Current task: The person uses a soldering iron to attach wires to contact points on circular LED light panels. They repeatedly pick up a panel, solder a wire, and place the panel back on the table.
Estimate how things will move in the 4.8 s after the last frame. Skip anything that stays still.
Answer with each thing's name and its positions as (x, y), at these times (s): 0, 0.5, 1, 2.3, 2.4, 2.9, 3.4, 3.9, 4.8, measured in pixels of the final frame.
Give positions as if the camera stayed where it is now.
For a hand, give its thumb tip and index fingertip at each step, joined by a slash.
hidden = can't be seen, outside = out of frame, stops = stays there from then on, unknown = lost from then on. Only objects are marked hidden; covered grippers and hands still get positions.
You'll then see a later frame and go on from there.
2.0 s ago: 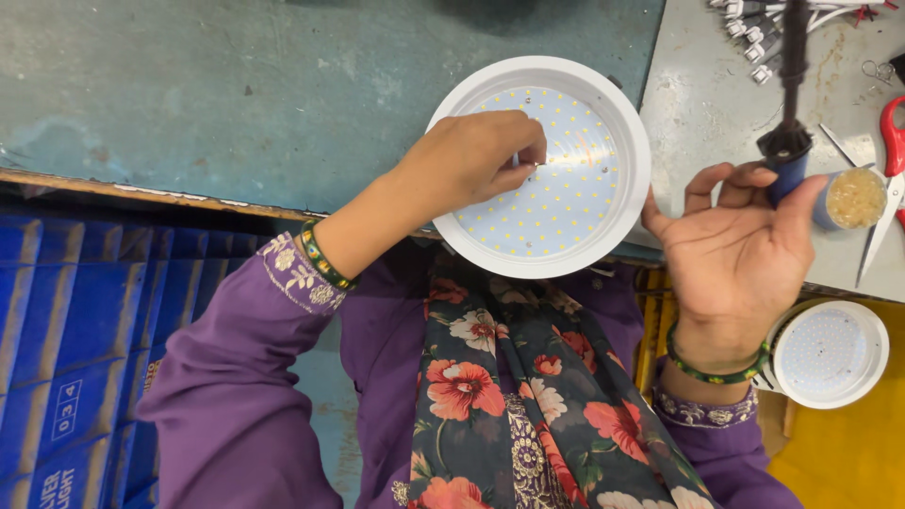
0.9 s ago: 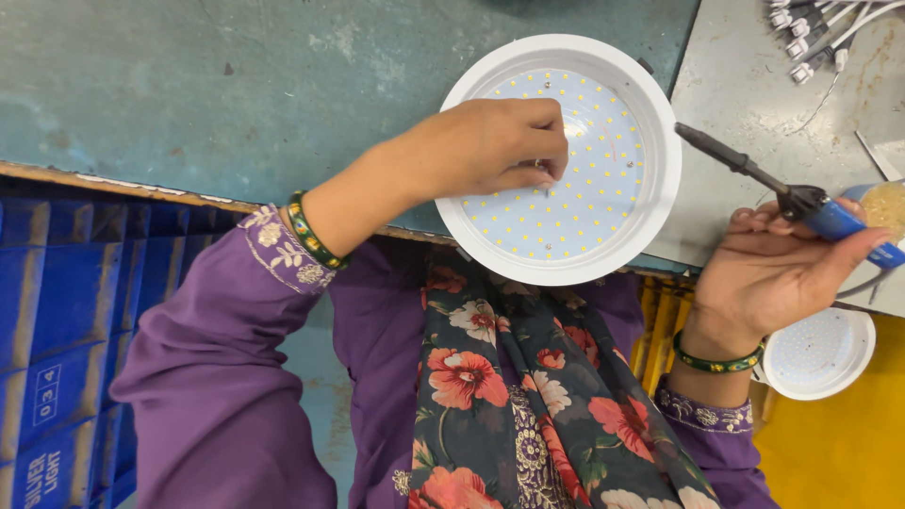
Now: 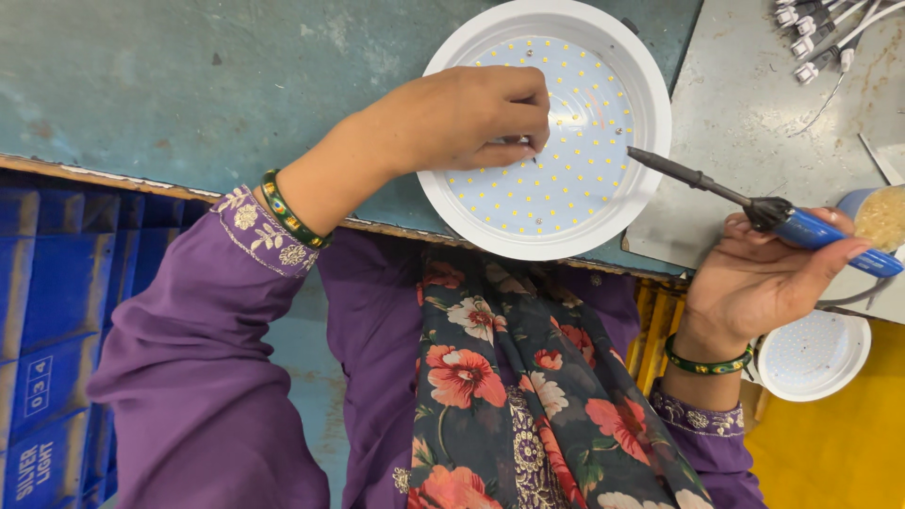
blue-handled soldering iron: (772, 215) (806, 206) (791, 219) (719, 245) (718, 243) stops
round white LED panel: (544, 130) (578, 138) (578, 142) stops
left hand: (523, 156)/(524, 145) (576, 160)/(570, 150) (553, 157)/(553, 147) stops
right hand: (859, 260)/(803, 237) (875, 255)/(799, 244) (868, 263)/(811, 240) (799, 298)/(809, 268) (795, 298)/(810, 267) (785, 298)/(808, 267) (785, 294)/(816, 260) (787, 291)/(813, 259) (793, 288)/(817, 262)

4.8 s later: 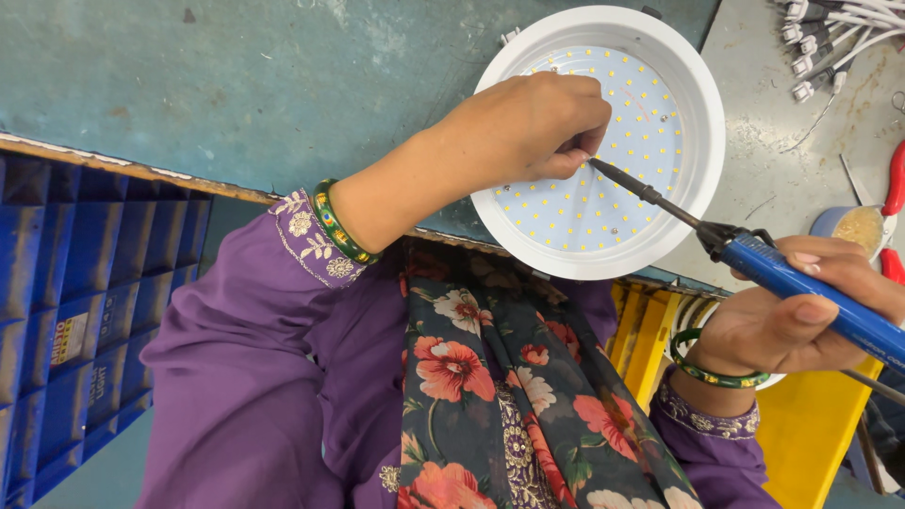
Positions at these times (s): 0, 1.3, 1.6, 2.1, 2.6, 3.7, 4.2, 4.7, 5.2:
blue-handled soldering iron: (733, 246) (760, 254) (763, 256) (865, 238) (858, 226) (789, 258) (754, 246) (754, 242) (781, 170)
round white LED panel: (597, 143) (598, 139) (598, 137) (565, 169) outside hidden hidden hidden hidden
round white LED panel: hidden hidden hidden outside outside hidden outside (593, 228) (653, 195)
left hand: (574, 151)/(574, 146) (575, 151)/(574, 146) (574, 149)/(575, 142) (471, 260)/(488, 249) (39, 5)/outside unknown
right hand: (818, 302)/(831, 276) (858, 332)/(854, 279) (870, 328)/(865, 282) outside outside (863, 299)/(830, 263) (813, 293)/(785, 263) (822, 288)/(797, 262) (861, 244)/(820, 192)

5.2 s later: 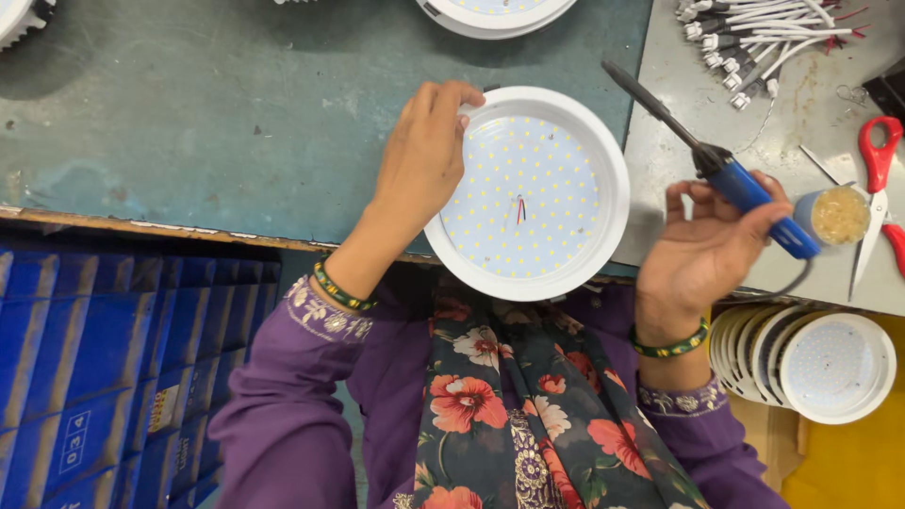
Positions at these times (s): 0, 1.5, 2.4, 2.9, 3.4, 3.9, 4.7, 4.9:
blue-handled soldering iron: (715, 164) (690, 173) (741, 180) (731, 242) (698, 278) (667, 280) (648, 267) (646, 266)
round white LED panel: (523, 194) (542, 190) (522, 197) (517, 194) (523, 195) (518, 196) (510, 198) (509, 198)
left hand: (463, 121)/(476, 99) (531, 203)/(533, 190) (527, 208)/(530, 199) (518, 215)/(520, 204) (511, 225)/(526, 210) stops
right hand: (798, 216)/(763, 177) (773, 207)/(731, 176) (823, 223)/(772, 196) (831, 293)/(804, 253) (784, 330)/(777, 294) (737, 334)/(755, 290) (709, 316)/(733, 276) (707, 314)/(729, 274)

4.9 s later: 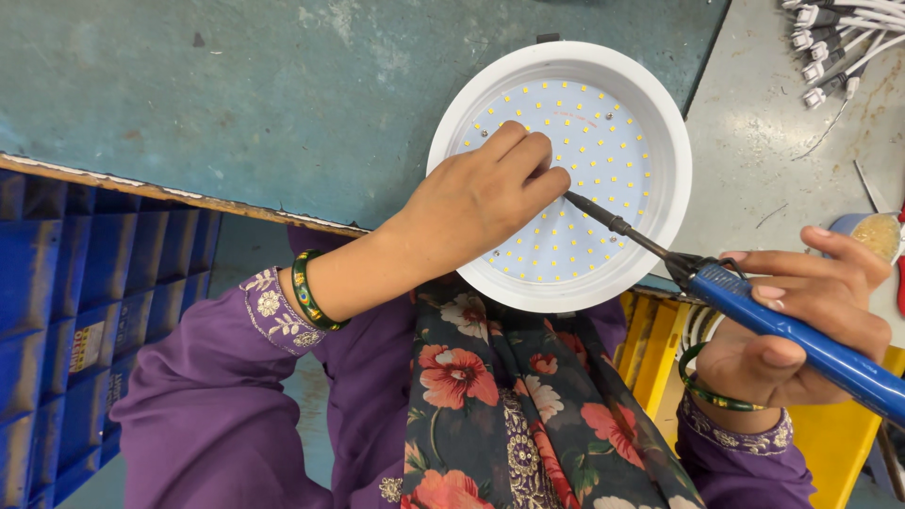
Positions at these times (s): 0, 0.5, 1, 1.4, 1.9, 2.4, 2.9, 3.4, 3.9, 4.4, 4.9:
blue-handled soldering iron: (699, 274) (695, 276) (694, 275) (693, 274) (681, 266) (746, 270) (780, 182) outside (847, 208) (776, 260) (751, 265)
round white LED panel: (559, 177) (558, 178) (558, 177) (557, 175) (553, 174) (551, 173) (556, 167) (598, 164) stops
left hand: (536, 188)/(546, 181) (536, 187)/(547, 182) (536, 187)/(548, 179) (535, 187)/(547, 179) (531, 184)/(543, 179) (526, 187)/(541, 173) (537, 176)/(544, 160) (571, 172)/(584, 167) (575, 179)/(592, 161) (572, 187)/(588, 177) (567, 190)/(584, 172)
right hand: (781, 353)/(797, 297) (773, 352)/(793, 298) (773, 351)/(790, 296) (770, 347)/(786, 291) (751, 333)/(768, 279) (865, 351)/(850, 293) (836, 242)/(779, 213) outside/(880, 239) outside/(855, 231) outside/(860, 280) (859, 333)/(847, 285)

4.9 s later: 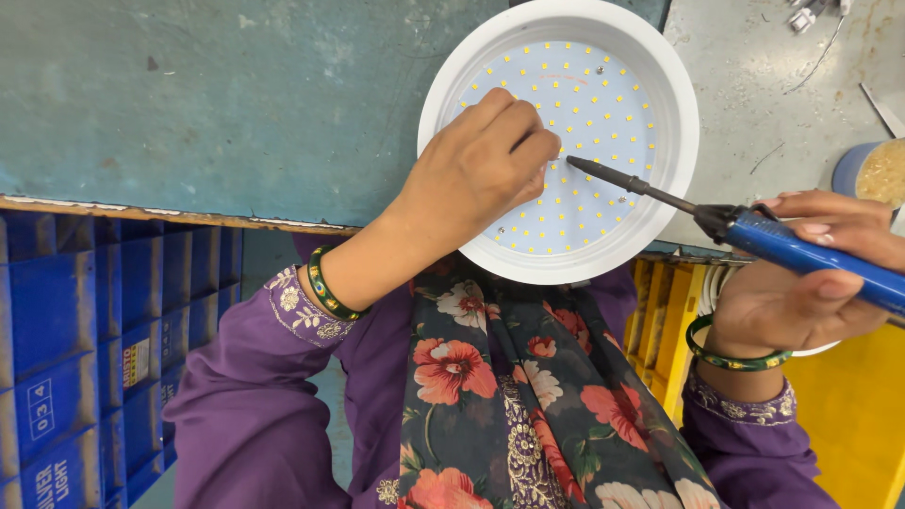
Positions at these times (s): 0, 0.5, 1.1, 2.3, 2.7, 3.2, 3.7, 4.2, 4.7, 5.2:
blue-handled soldering iron: (728, 225) (707, 225) (700, 229) (686, 238) (674, 238) (795, 251) (902, 248) (890, 232) (899, 239) (895, 237)
round white LED panel: (557, 141) (556, 142) (555, 142) (556, 143) (556, 144) (550, 140) (540, 120) (516, 104) (498, 92) (512, 105)
left hand: (533, 168)/(544, 148) (529, 165)/(538, 145) (533, 169)/(538, 147) (531, 167)/(536, 149) (533, 167)/(535, 152) (529, 160)/(531, 145) (523, 12)/outside (396, 179)/(366, 116) (507, 98)/(483, 70) (502, 133)/(505, 119)
right hand: (841, 286)/(833, 235) (799, 291)/(801, 235) (789, 296)/(787, 241) (748, 308)/(757, 249) (736, 300)/(752, 248) outside/(862, 285) outside/(903, 277) outside/(871, 264) outside/(859, 293) outside/(876, 287)

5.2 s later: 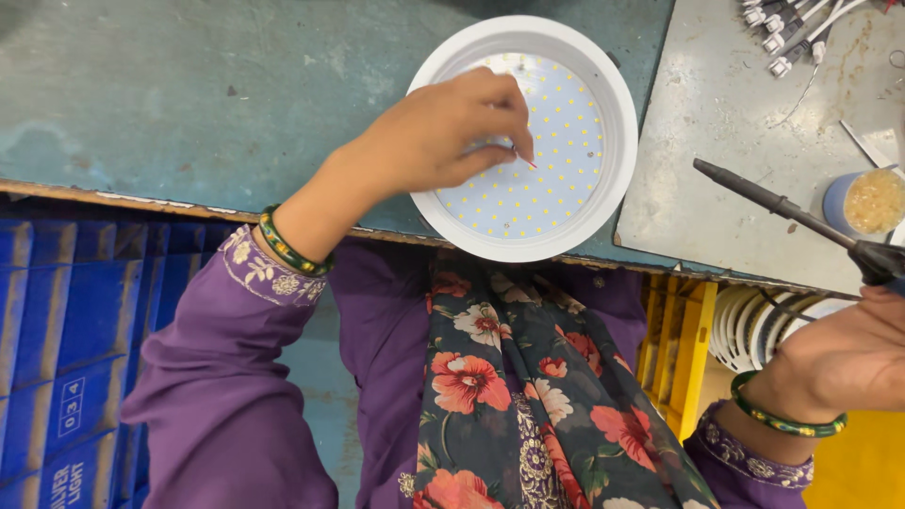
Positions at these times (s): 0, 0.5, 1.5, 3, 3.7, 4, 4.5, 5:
blue-handled soldering iron: (880, 262) (876, 258) (786, 195) (676, 242) (671, 242) (669, 240) (663, 239) (651, 243)
round white LED panel: (522, 139) (521, 128) (543, 150) (545, 172) stops
left hand: (514, 160)/(517, 149) (500, 135)/(500, 125) (531, 174)/(525, 161) (529, 183)/(526, 170) (536, 185)/(532, 173) (534, 186)/(532, 173) (524, 178)/(530, 176) (519, 165)/(530, 168)
right hand: outside/(870, 309) outside/(857, 316) (868, 253)/(815, 223) (757, 299)/(753, 256) (751, 297)/(747, 255) (748, 294)/(743, 254) (740, 291)/(737, 253) (719, 296)/(732, 256)

